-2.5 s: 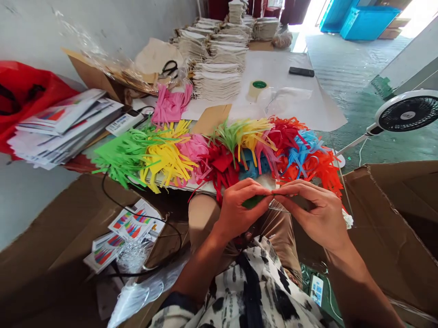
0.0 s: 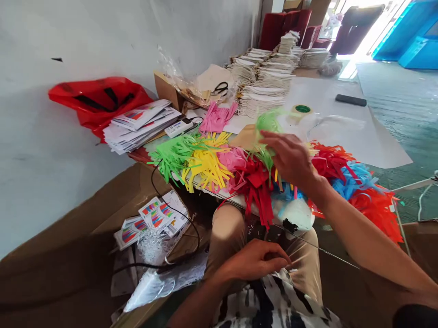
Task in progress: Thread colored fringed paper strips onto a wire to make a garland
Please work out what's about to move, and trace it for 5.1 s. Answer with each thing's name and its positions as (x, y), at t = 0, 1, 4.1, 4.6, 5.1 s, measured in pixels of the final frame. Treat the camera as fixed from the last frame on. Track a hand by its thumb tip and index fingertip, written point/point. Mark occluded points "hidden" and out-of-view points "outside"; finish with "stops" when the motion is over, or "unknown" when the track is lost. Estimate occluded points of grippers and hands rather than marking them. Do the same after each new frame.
green paper tassel: (269, 128) (261, 153) stops
white string: hidden hidden (248, 290) (241, 305) (249, 291)
left hand: (288, 265)/(291, 267) (199, 305)/(198, 321) (180, 266)/(186, 269) (173, 269)/(178, 272) (274, 325)/outside
right hand: (268, 149)/(257, 146) outside unknown

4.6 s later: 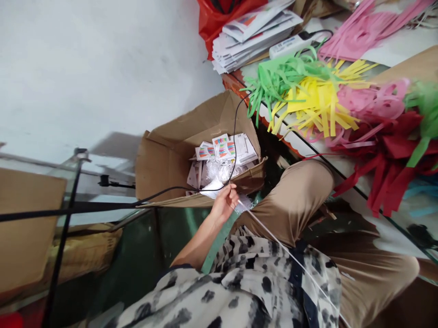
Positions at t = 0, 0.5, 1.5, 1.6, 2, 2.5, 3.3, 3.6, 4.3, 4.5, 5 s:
white string: (284, 248) (305, 247) hidden hidden hidden outside hidden hidden hidden outside outside
left hand: (236, 185)/(237, 190) (330, 291)/(319, 308) (434, 309)/(430, 309) outside outside unknown

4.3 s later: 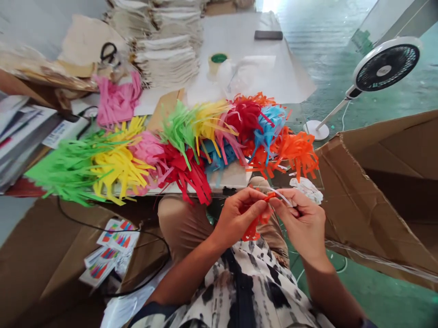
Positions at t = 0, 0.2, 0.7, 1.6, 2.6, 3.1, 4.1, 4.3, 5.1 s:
white string: (283, 197) (278, 197) (272, 198) (262, 192) (262, 202) (265, 186) (277, 159) (277, 155) (279, 161)
orange paper tassel: (255, 223) (250, 223) (243, 206) (247, 228) (243, 217) (243, 204) (244, 177) (241, 176) (240, 183)
blue paper tassel: hidden hidden hidden hidden hidden (271, 122) (271, 122) (276, 121) (256, 133)
left hand: (270, 202)/(266, 204) (264, 200)/(263, 199) (257, 202)/(259, 198) (248, 197)/(247, 200) (258, 203)/(253, 202) (263, 203)/(256, 195) (285, 138)/(290, 138) (289, 104)/(295, 94) (275, 88)/(281, 91)
right hand: (271, 198)/(268, 198) (267, 197)/(266, 196) (262, 199)/(263, 201) (256, 195)/(257, 200) (257, 203)/(255, 198) (269, 189)/(266, 194) (282, 153)/(278, 163) (278, 149)/(274, 158) (282, 158)/(277, 167)

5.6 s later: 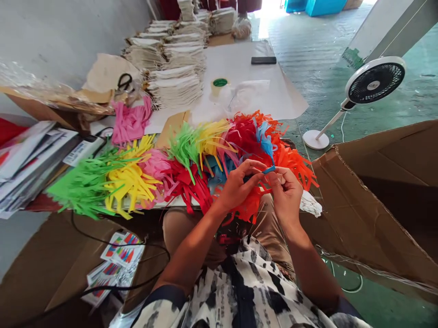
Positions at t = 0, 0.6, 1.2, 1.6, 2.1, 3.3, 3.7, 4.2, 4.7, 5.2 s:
white string: (281, 180) (274, 181) (256, 170) (258, 171) (265, 176) (274, 191) (283, 187) (274, 169) (257, 173) (260, 172)
orange paper tassel: (248, 206) (246, 208) (247, 213) (246, 214) (246, 215) (249, 219) (236, 205) (240, 198) (236, 199) (234, 200)
blue paper tassel: (236, 180) (233, 181) (238, 188) (239, 189) (240, 190) (243, 191) (241, 184) (232, 193) (228, 192) (225, 191)
left hand: (268, 175)/(267, 169) (256, 176)/(262, 173) (248, 162)/(246, 171) (252, 166)/(248, 174) (256, 174)/(253, 174) (268, 190)/(260, 189) (245, 184)/(244, 182) (244, 167)/(244, 169) (237, 152)/(240, 156) (233, 109)/(232, 108)
right hand: (270, 172)/(269, 173) (264, 174)/(266, 182) (261, 175)/(262, 163) (257, 176)/(261, 160) (258, 179)/(257, 163) (269, 163)/(268, 166) (300, 153)/(301, 161) (274, 168)/(271, 170) (259, 173)/(256, 173) (260, 171)/(257, 172)

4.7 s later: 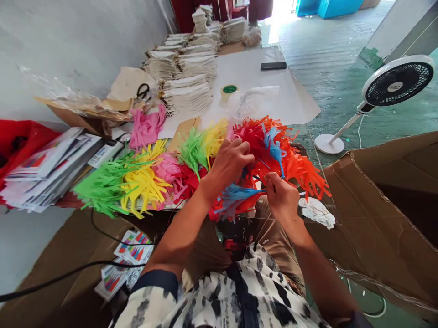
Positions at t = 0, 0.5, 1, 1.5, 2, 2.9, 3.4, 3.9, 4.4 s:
white string: (266, 179) (268, 178) (289, 174) (290, 176) (288, 179) (277, 172) (273, 175) (275, 174) (294, 191)
orange paper tassel: (243, 205) (241, 205) (249, 203) (253, 205) (252, 207) (252, 206) (251, 207) (251, 209) (267, 204)
blue paper tassel: (235, 197) (233, 196) (242, 199) (244, 203) (242, 205) (242, 205) (241, 207) (242, 208) (258, 209)
red paper tassel: (248, 141) (246, 137) (263, 166) (266, 173) (263, 177) (265, 174) (263, 177) (261, 179) (264, 174)
left hand: (245, 158)/(248, 161) (242, 116)/(241, 116) (277, 155)/(273, 155) (277, 173)/(269, 176) (271, 173)/(265, 179) (266, 163)/(262, 171) (269, 166)/(263, 174) (278, 180)/(268, 173) (274, 187)/(271, 184)
right hand: (267, 179)/(264, 179) (268, 177)/(265, 178) (288, 173)/(285, 175) (277, 174)/(276, 176) (271, 176)/(270, 178) (272, 175)/(273, 163) (270, 178)/(274, 159) (274, 176)/(271, 173) (309, 162)/(309, 169)

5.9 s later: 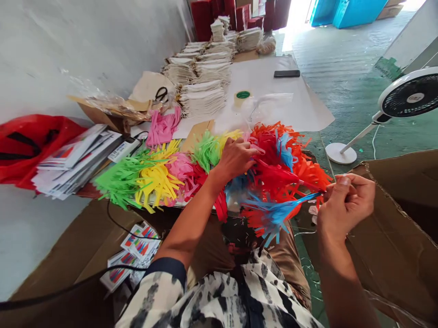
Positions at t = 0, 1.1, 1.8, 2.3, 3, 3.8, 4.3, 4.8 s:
white string: (331, 185) (317, 176) (296, 173) (300, 185) (302, 192) (292, 193) (296, 198) (297, 199)
orange paper tassel: (259, 219) (260, 223) (285, 223) stops
blue paper tassel: (275, 213) (275, 218) (275, 222) (273, 223) stops
red paper tassel: (277, 180) (273, 184) (278, 197) (276, 198) stops
pink paper tassel: (248, 146) (215, 119) (249, 176) (247, 176) (245, 176) (242, 178) stops
left hand: (253, 160)/(259, 158) (228, 113)/(221, 108) (291, 179)/(287, 186) (285, 178)/(285, 183) (282, 181)/(285, 181) (278, 177)/(278, 178) stops
right hand: (346, 176)/(342, 181) (320, 174)/(316, 177) (293, 173)/(287, 177) (288, 174)/(282, 177) (289, 175)/(282, 180) (280, 178)/(277, 183) (285, 180)/(282, 181) (285, 180)/(281, 179)

